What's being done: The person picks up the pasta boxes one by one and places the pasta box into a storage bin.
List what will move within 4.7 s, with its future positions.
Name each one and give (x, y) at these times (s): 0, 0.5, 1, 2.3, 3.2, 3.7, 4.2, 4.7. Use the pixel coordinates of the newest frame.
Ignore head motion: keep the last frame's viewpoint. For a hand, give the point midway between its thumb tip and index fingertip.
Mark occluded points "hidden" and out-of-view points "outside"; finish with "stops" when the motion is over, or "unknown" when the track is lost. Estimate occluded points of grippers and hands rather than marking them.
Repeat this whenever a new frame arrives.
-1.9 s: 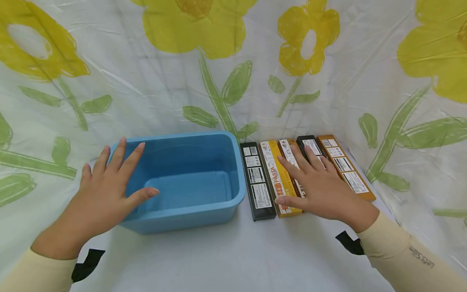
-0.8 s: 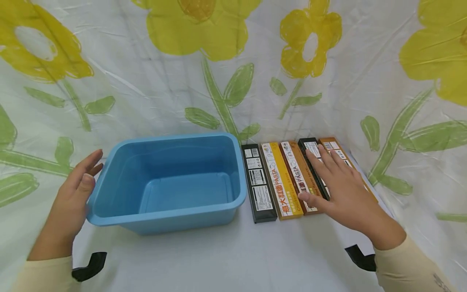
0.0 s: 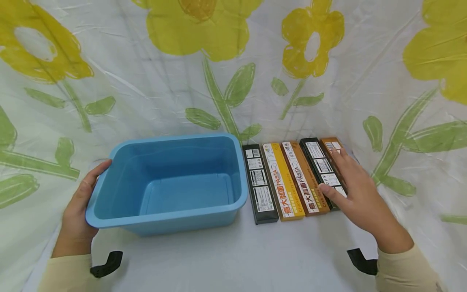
orange pasta box: (336, 152) (336, 152) (336, 152) (336, 152) (345, 164) stops
right hand: (323, 167) (336, 165) (355, 167) (370, 181) (359, 190) (360, 190) (361, 187) (364, 185)

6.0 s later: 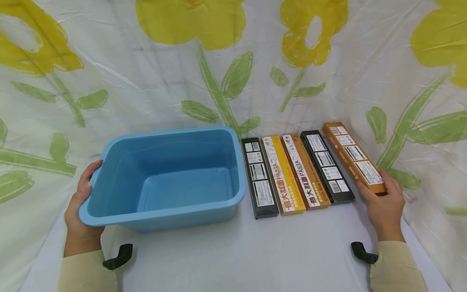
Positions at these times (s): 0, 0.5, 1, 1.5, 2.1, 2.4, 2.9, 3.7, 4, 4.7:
orange pasta box: (354, 155) (354, 152) (349, 148) (340, 146) (333, 143) (330, 142) (324, 141) (313, 142) (309, 143) (296, 151)
right hand: (369, 175) (369, 173) (365, 171) (357, 169) (352, 167) (350, 168) (347, 168) (341, 171) (337, 171) (330, 179)

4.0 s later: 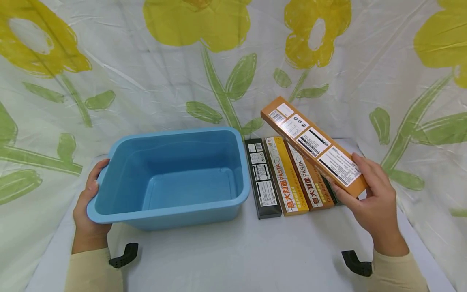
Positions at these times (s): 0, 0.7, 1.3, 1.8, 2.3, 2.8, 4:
orange pasta box: (312, 144) (300, 151) (286, 159) (274, 167) (263, 173) (250, 182) (223, 189)
right hand: (340, 171) (333, 179) (322, 186) (311, 190) (299, 196) (287, 202) (263, 199)

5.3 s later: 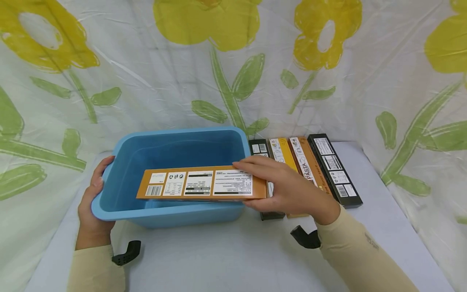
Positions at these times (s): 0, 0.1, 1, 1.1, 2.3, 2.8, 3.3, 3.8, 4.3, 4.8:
orange pasta box: (200, 183) (200, 183) (189, 189) (188, 190) (178, 197) (175, 197) (177, 198) (190, 199) stops
right hand: (237, 186) (235, 185) (212, 185) (211, 185) (192, 197) (187, 197) (189, 200) (191, 196) (196, 191) (205, 187)

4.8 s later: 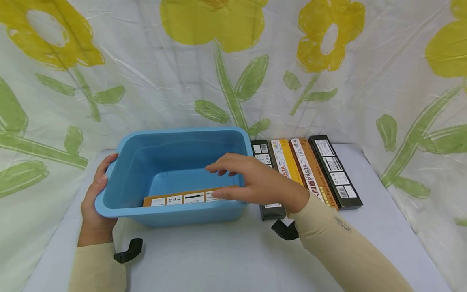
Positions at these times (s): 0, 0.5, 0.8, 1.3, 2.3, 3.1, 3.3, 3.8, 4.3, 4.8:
right hand: (209, 185) (221, 179) (231, 174) (249, 169) (273, 173) (290, 175) (295, 175) (305, 176) (319, 175) (332, 172)

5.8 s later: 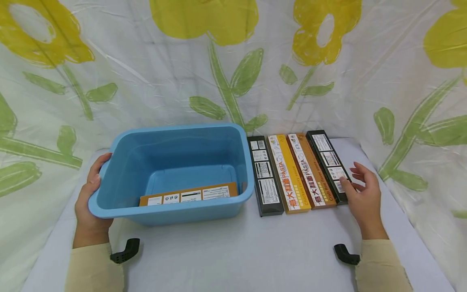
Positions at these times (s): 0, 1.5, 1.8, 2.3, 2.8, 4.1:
right hand: (346, 170) (343, 182) (342, 183) (342, 182) (345, 181) (351, 174)

